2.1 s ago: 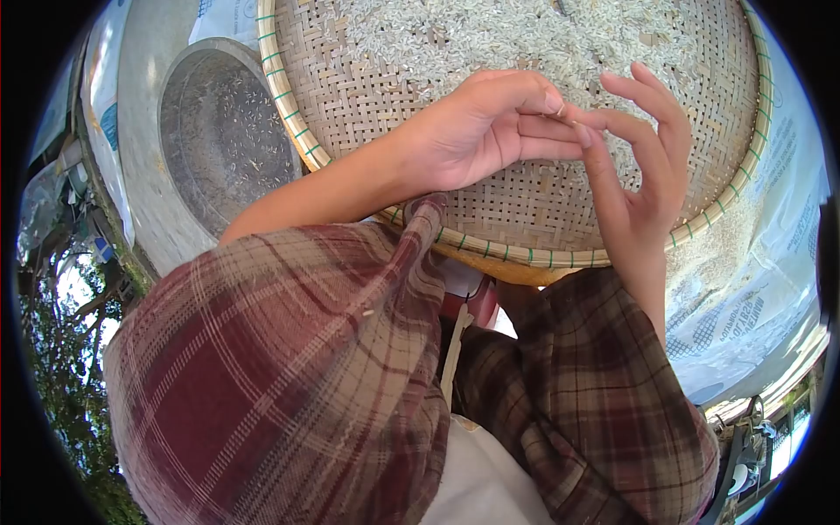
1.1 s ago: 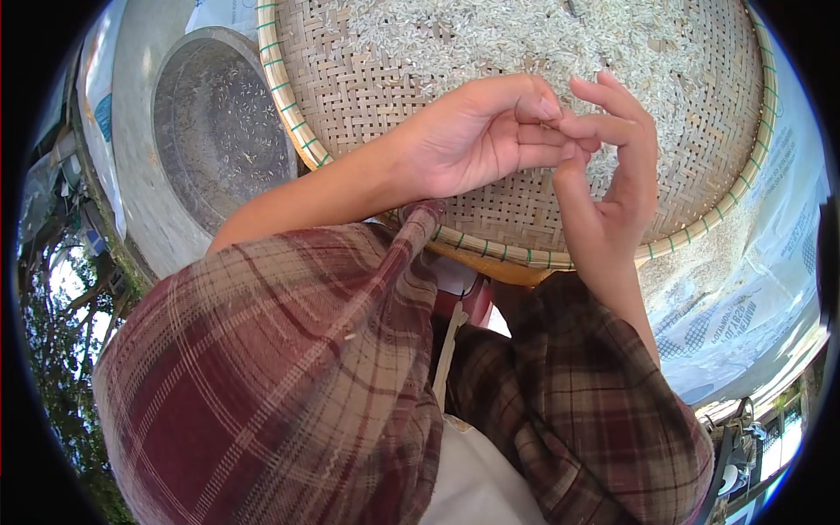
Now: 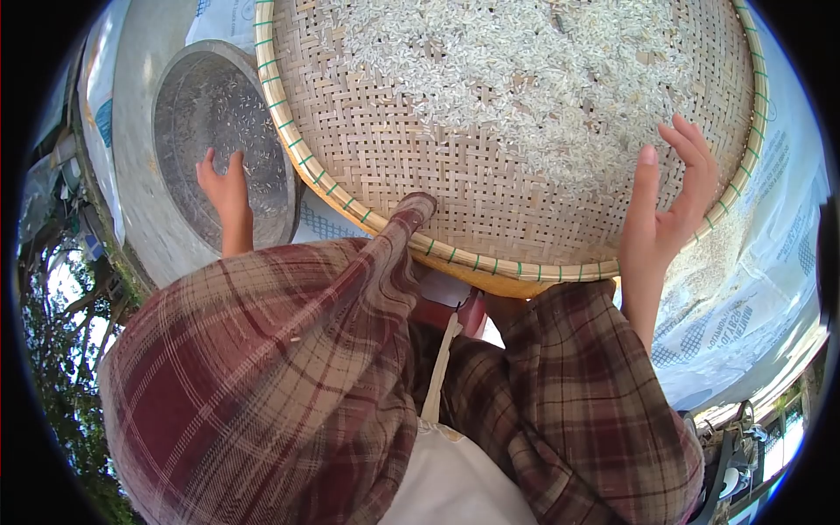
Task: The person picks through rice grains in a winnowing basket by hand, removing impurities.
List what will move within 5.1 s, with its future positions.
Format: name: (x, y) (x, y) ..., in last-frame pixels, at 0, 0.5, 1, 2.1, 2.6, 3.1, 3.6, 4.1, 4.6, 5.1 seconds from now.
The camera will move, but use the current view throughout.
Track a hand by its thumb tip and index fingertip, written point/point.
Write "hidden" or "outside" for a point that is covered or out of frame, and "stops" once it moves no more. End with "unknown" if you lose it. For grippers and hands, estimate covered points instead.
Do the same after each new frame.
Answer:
small tan rice husk: hidden hidden hidden hidden hidden hidden hidden (468, 84) (436, 76) (413, 72)
left hand: (233, 148)/(212, 147) (496, 123)/(503, 111) (459, 111)/(463, 99) (465, 113)/(476, 103) (454, 96)/(457, 89) (482, 70)/(489, 56) (493, 77)/(500, 63) (461, 85)/(461, 85) (429, 73)/(434, 81) (398, 71)/(412, 73)
right hand: (651, 149)/(663, 126) (559, 148)/(566, 108) (552, 149)/(561, 105) unknown

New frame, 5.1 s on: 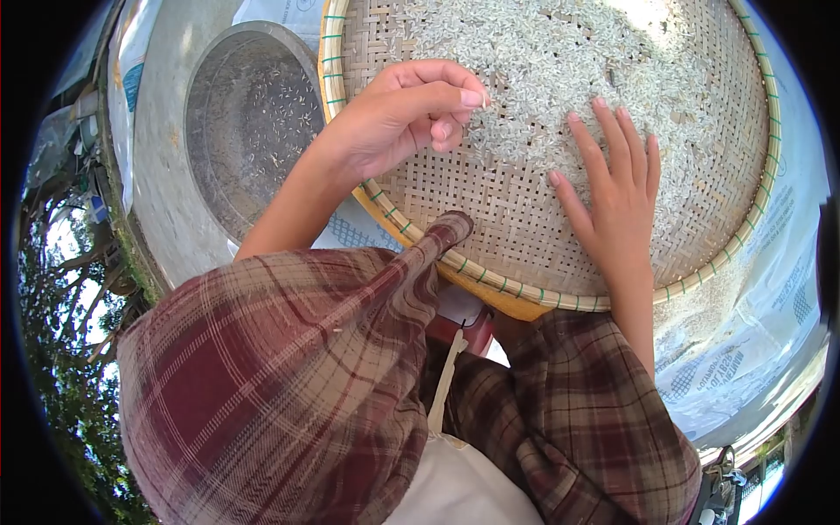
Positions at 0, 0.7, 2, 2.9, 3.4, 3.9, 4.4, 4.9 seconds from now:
left hand: (472, 96)/(484, 101) (270, 125)/(269, 121) (424, 58)/(429, 47) (412, 9)/outside (416, 8)/outside (346, 12)/(347, 4) (318, 1)/outside outside

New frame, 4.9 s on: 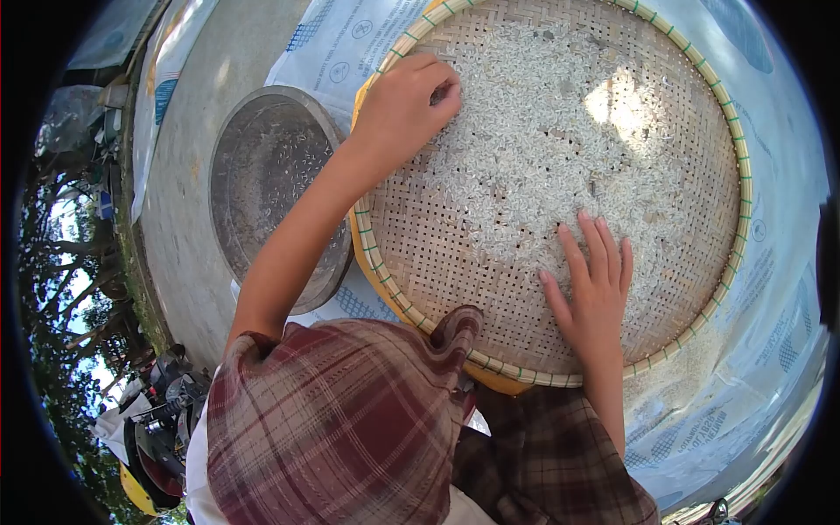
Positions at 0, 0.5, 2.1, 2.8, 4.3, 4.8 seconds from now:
left hand: (454, 91)/(452, 80) (469, 64)/(472, 68) (493, 90)/(493, 79) (490, 88)/(486, 78) (493, 78)/(499, 78) (495, 88)/(497, 82)
right hand: (549, 274)/(565, 229) (557, 262)/(574, 210) unknown

